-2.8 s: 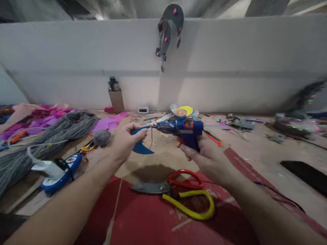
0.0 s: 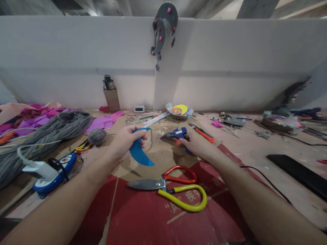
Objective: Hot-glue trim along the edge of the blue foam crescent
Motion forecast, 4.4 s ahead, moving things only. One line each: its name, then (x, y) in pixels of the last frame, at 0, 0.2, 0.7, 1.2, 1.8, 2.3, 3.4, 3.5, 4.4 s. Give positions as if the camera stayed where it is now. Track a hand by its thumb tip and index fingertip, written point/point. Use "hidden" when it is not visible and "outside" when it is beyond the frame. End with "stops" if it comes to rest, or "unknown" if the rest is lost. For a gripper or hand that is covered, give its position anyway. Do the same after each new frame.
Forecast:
blue foam crescent: (137, 152) (139, 153) (141, 156) (143, 160) (146, 161) (148, 160) (149, 160) (149, 159) (148, 164)
blue hot glue gun: (177, 135) (185, 140) stops
gray yarn strand: (152, 138) (154, 139) (154, 140) (160, 140) (158, 140) (157, 138) (158, 139) (158, 138) (162, 141)
left hand: (148, 131)/(145, 133) (151, 132)/(148, 135) (153, 134)/(148, 138) (158, 142)/(154, 143) (157, 139)/(154, 141) (157, 138)/(155, 139) (159, 137)/(153, 139) (158, 137)/(151, 139) (163, 144)/(161, 141)
right hand: (180, 138)/(185, 142) (176, 132)/(176, 133) (158, 143)/(154, 144) (164, 138)/(161, 138) (160, 143)/(159, 147) (162, 144)/(158, 143) (160, 145)/(156, 146) (160, 146)/(156, 146) (163, 139)/(162, 140)

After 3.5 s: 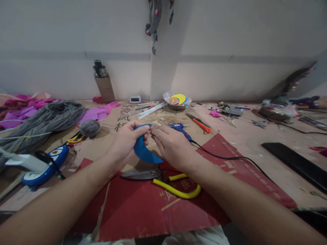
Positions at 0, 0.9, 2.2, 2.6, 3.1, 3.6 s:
blue foam crescent: (142, 150) (141, 155) (143, 157) (145, 155) (136, 146) (88, 105)
gray yarn strand: (152, 129) (155, 131) (158, 134) (158, 133) (145, 128) (111, 97)
left hand: (151, 128)/(145, 130) (156, 134)/(155, 131) (159, 135)/(155, 133) (158, 134)/(156, 132) (144, 121)/(145, 122) (77, 73)/(70, 72)
right hand: (154, 136)/(150, 137) (157, 129)/(156, 131) (157, 131)/(158, 135) (156, 134)/(161, 138) (145, 130)/(149, 136) (141, 117)/(141, 121)

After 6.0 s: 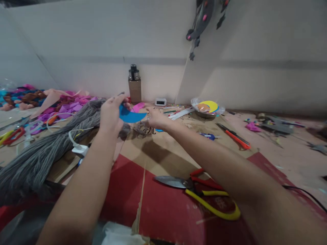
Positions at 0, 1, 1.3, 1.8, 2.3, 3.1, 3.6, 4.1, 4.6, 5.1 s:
blue foam crescent: (129, 116) (179, 136) (175, 139) (176, 147) (180, 144) (175, 145) (179, 144) (174, 145) (176, 147) (176, 143)
gray yarn strand: (137, 108) (185, 119) (184, 117) (191, 124) (191, 122) (190, 124) (190, 124) (183, 124) (192, 125) (184, 124)
left hand: (125, 95)/(124, 100) (193, 111)/(187, 110) (187, 117)/(181, 119) (192, 128)/(188, 128) (193, 124)/(188, 124) (187, 126)/(183, 125) (192, 124)/(187, 124) (184, 122)/(181, 125) (192, 129)/(188, 130) (187, 119)/(183, 119)

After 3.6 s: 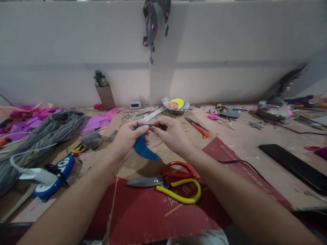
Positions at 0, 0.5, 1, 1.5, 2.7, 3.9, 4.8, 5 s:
gray yarn strand: (150, 127) (146, 128) (152, 128) (146, 127) (152, 136) (153, 137) (144, 128) (145, 128)
left hand: (150, 127)/(148, 127) (147, 126)/(145, 128) (152, 131)/(151, 132) (146, 123)/(144, 123) (148, 125)/(146, 124) (150, 125)/(148, 126) (144, 124)/(141, 125) (146, 125)/(144, 126)
right hand: (151, 127)/(149, 130) (151, 133)/(148, 135) (153, 124)/(152, 125) (147, 132)/(145, 136) (151, 125)/(150, 125) (149, 125)/(151, 126) (147, 132)/(145, 133) (148, 132)/(146, 135)

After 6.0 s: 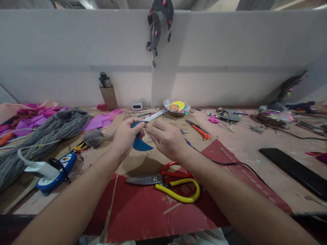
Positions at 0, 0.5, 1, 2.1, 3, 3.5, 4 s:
blue hot glue gun: (186, 140) (186, 140) (186, 140) (186, 140) (183, 122) (176, 112) (243, 71)
gray yarn strand: (146, 126) (153, 127) (153, 127) (143, 124) (142, 120) (139, 123) (148, 123)
left hand: (146, 123)/(144, 124) (153, 131)/(153, 131) (150, 125)/(148, 123) (144, 121)/(142, 122) (141, 123)/(140, 125) (140, 126)/(139, 126) (149, 126)/(148, 127)
right hand: (149, 132)/(148, 134) (156, 122)/(156, 124) (152, 126)/(154, 129) (147, 135)/(146, 140) (177, 134)/(177, 130) (176, 123)/(177, 118) (224, 92)/(229, 83)

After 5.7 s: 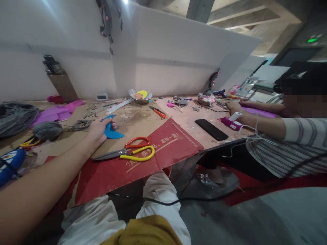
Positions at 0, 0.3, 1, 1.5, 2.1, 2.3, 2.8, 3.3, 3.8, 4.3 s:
blue foam crescent: (110, 131) (109, 134) (103, 133) stops
blue hot glue gun: hidden (229, 16) (150, 85) (122, 110) stops
left hand: (113, 119)/(110, 119) (113, 120)/(109, 121) (106, 117)/(103, 118) (106, 119)/(105, 121) stops

